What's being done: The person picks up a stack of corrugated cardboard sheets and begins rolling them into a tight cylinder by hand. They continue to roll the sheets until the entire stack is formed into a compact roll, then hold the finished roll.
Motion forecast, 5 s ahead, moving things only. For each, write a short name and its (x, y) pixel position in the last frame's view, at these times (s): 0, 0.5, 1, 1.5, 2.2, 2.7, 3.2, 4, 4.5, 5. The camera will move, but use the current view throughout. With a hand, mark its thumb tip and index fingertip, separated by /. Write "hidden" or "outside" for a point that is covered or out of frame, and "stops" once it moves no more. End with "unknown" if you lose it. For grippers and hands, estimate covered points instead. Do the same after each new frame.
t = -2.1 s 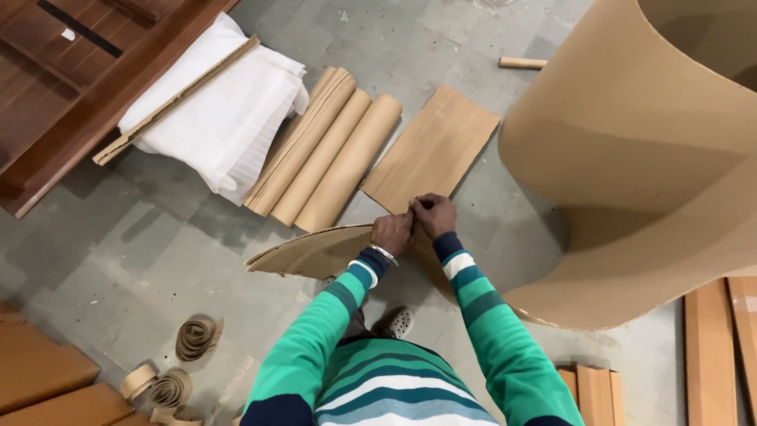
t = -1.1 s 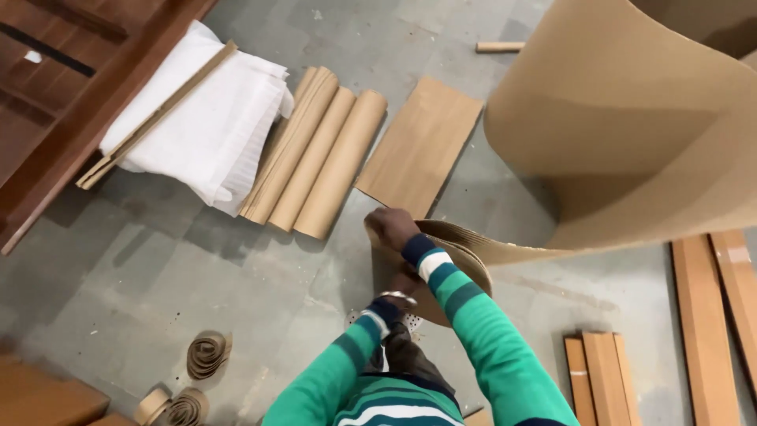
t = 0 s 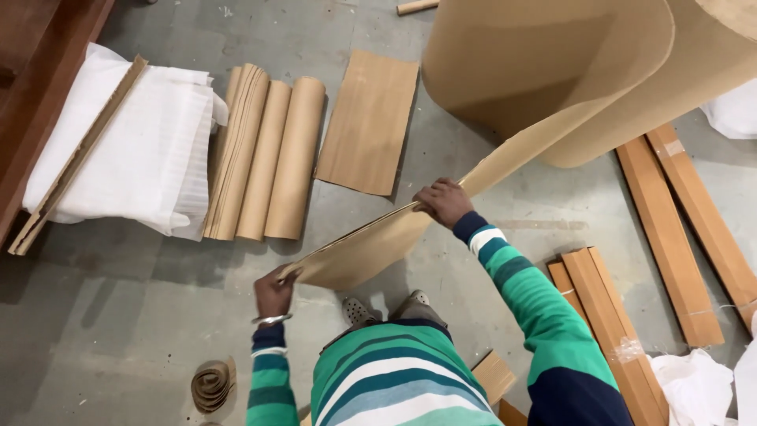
long folded corrugated cardboard sheet: (361, 248) (356, 254) (364, 247) (354, 256) (362, 263) (368, 263) (371, 278) (385, 277) (427, 291) (424, 283)
left hand: (296, 270)/(294, 263) (282, 282)/(279, 277) (329, 277)/(298, 240) (408, 221)/(409, 217) (424, 219)/(424, 216) (430, 223)/(428, 218) (431, 220)/(427, 220) (436, 208)/(432, 211) (450, 236)/(430, 233) (440, 272)/(446, 268)
right hand: (414, 208)/(417, 199) (419, 206)/(419, 200) (424, 212)/(422, 208) (429, 213)/(429, 206) (444, 212)/(443, 205) (443, 211)/(446, 204) (446, 202)/(447, 200) (441, 203)/(440, 202) (444, 207)/(446, 200) (395, 228)/(382, 224)

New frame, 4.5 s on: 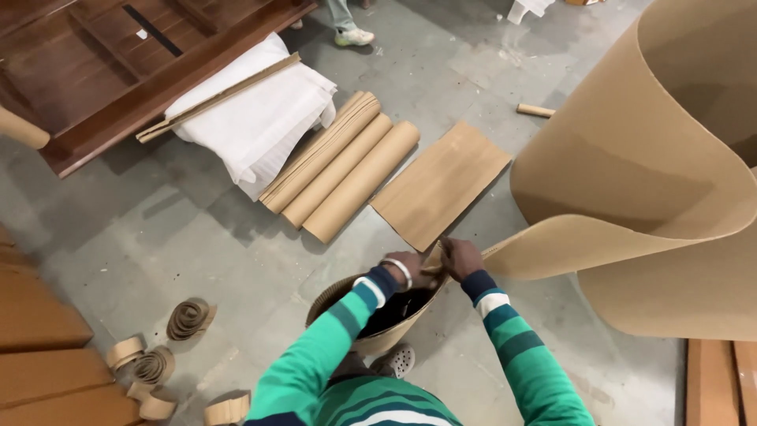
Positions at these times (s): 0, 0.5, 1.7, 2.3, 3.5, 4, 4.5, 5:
long folded corrugated cardboard sheet: (384, 314) (385, 305) (343, 314) (370, 279) (335, 251) (337, 252) (339, 257) (345, 256)
left hand: (430, 278)/(416, 270) (405, 304)/(414, 307) (313, 264)/(309, 252) (315, 261)/(315, 254) (266, 285)/(267, 277) (263, 282)/(267, 271) (264, 280)/(268, 270) (269, 288)/(273, 271)
right hand: (438, 251)/(444, 248) (387, 244)/(380, 236) (322, 262)/(307, 258) (302, 261)/(291, 235) (253, 279)/(240, 263) (306, 263)/(308, 258) (304, 268)/(303, 256) (285, 276)/(280, 269)

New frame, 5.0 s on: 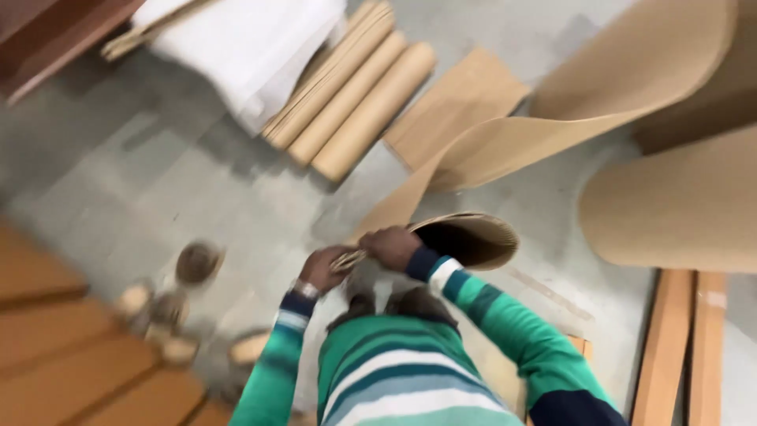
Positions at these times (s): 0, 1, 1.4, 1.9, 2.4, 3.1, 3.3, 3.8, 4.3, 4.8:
long folded corrugated cardboard sheet: (435, 234) (411, 247) (409, 244) (400, 258) (373, 277) (374, 271) (373, 270) (377, 263) (378, 249) (363, 260)
left hand: (352, 270)/(353, 252) (335, 268)/(338, 262) (325, 271)/(326, 264) (330, 278)/(329, 265) (448, 240)/(445, 237) (449, 239)/(445, 237) (450, 239)/(447, 237) (448, 234)/(446, 232) (451, 237)/(446, 233) (444, 236)/(438, 233)
right hand: (371, 258)/(363, 250) (435, 241)/(439, 235) (472, 225)/(475, 217) (462, 238)/(465, 230) (460, 243)/(461, 231) (463, 237)/(463, 230) (465, 236)/(463, 231) (470, 235)/(461, 227) (468, 240)/(463, 232) (462, 237)/(458, 229)

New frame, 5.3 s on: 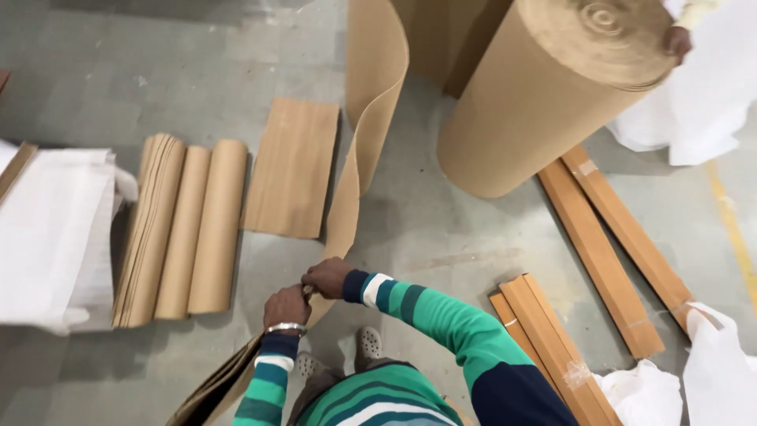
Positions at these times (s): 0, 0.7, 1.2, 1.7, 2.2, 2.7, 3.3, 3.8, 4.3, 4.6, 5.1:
long folded corrugated cardboard sheet: (239, 373) (223, 380) (226, 368) (230, 369) (201, 378) (189, 401) (204, 404) (222, 388) outside outside outside
left hand: (304, 296)/(302, 295) (315, 297)/(309, 291) (306, 289)/(302, 285) (291, 283)/(284, 279) (260, 284)/(254, 285) (231, 298)/(224, 300) (162, 368)/(155, 378) (183, 322)/(178, 330) (173, 326)/(173, 335) (176, 322)/(175, 330) (181, 324)/(180, 332)
right hand: (317, 289)/(308, 283) (318, 290)/(313, 282) (312, 285)/(305, 274) (301, 265)/(312, 260) (266, 269)/(270, 260) (232, 280)/(240, 266) (276, 256)/(268, 248) (219, 361)/(195, 314) (232, 330)/(203, 304) (226, 353)/(202, 337) (200, 326)/(188, 297)

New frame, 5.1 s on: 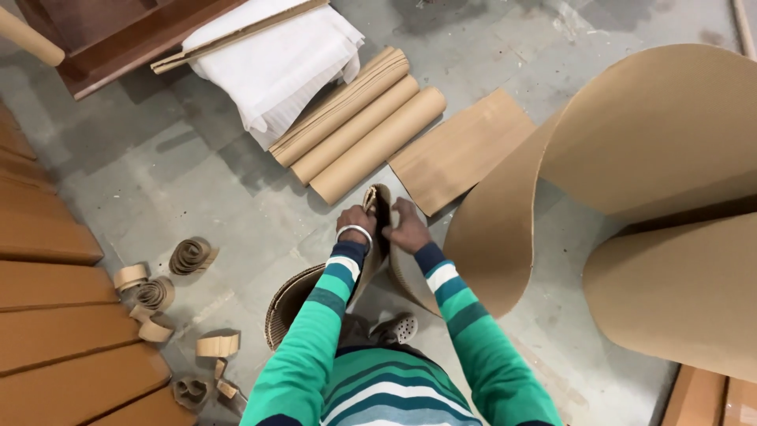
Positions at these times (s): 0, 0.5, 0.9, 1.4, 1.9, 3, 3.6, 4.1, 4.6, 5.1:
long folded corrugated cardboard sheet: (315, 282) (317, 278) (318, 278) (313, 283) (367, 276) (416, 287) (387, 231) (369, 233) (340, 244) (350, 243)
left hand: (371, 214)/(363, 218) (368, 216)/(361, 219) (371, 209)/(362, 219) (373, 203)/(362, 221) (371, 195)/(375, 215) (391, 219)/(390, 214) (317, 238)/(314, 233) (315, 237)/(314, 229) (390, 236)/(390, 237) (418, 241)/(413, 237)
right hand: (383, 227)/(395, 202) (390, 205)/(391, 203) (379, 216)/(377, 208) (383, 213)/(380, 203) (378, 210)/(377, 199) (409, 220)/(413, 211) (428, 222)/(437, 217) (405, 231)/(411, 227) (419, 238)/(427, 229) (439, 242)/(445, 234)

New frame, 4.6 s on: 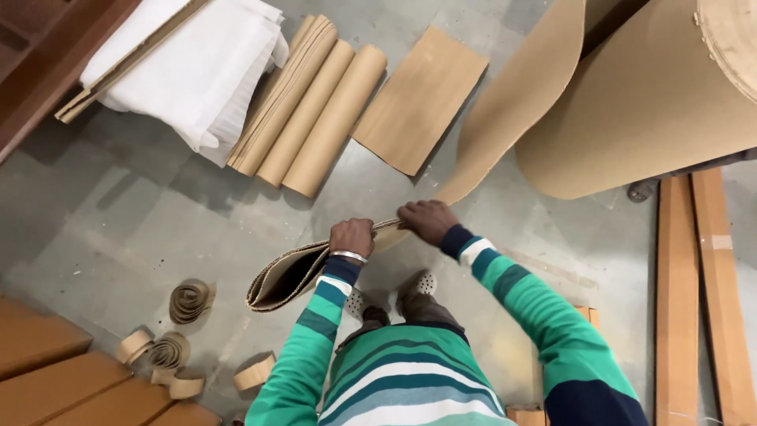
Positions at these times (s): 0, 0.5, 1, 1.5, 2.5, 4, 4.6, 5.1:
long folded corrugated cardboard sheet: (322, 260) (332, 255) (339, 260) (350, 272) (420, 265) (430, 265) (378, 237) (368, 249)
left hand: (369, 233)/(369, 234) (397, 228)/(391, 225) (409, 218)/(403, 217) (412, 213)/(404, 210) (428, 213)/(427, 210) (395, 233)/(390, 223) (317, 271)/(314, 259) (306, 287)/(301, 275)
right hand: (399, 227)/(403, 216) (418, 224)/(422, 214) (429, 206)/(435, 199) (421, 194)/(430, 191) (410, 201)/(411, 188) (423, 218)/(422, 211) (426, 208)/(427, 200) (410, 221)/(412, 216)

